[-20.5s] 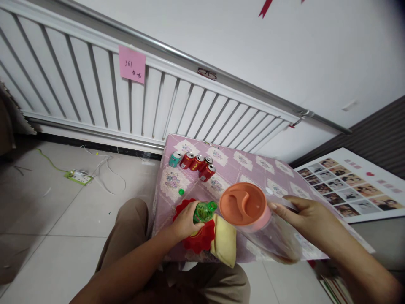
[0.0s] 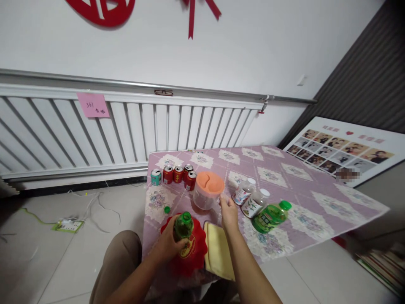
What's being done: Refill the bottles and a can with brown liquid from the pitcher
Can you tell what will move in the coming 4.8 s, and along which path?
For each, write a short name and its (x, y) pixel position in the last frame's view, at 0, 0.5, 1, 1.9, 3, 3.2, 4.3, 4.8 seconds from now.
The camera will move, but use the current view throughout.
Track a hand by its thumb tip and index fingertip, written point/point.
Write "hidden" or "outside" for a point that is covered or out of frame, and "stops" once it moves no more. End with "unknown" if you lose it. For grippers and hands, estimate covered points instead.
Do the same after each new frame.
green bottle cap: (167, 209) (167, 209) (167, 209) (167, 209) (164, 207) (160, 205) (184, 271) (196, 213)
left hand: (185, 241)/(183, 216) (185, 239)/(181, 215) (184, 238)/(178, 215) (185, 239)/(181, 212) (165, 210)/(167, 207) (163, 208)/(164, 204) (182, 271)/(185, 260) (184, 239)/(176, 211)
right hand: (220, 194)/(219, 199) (211, 238)/(211, 227) (211, 238)/(212, 226) (208, 235)/(214, 226) (208, 234)/(214, 225) (208, 234)/(214, 224) (183, 275)/(180, 262) (193, 219)/(191, 208)

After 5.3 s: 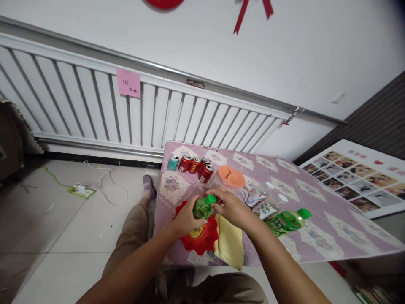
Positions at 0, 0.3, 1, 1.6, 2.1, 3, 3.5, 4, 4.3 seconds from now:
right hand: (214, 204)/(204, 196) (213, 203)/(203, 197) (207, 203)/(210, 202) (208, 202)/(204, 189) (207, 200)/(213, 199) (215, 195)/(206, 192) (222, 193)/(210, 197) (210, 198)/(211, 183) (210, 199)/(213, 183)

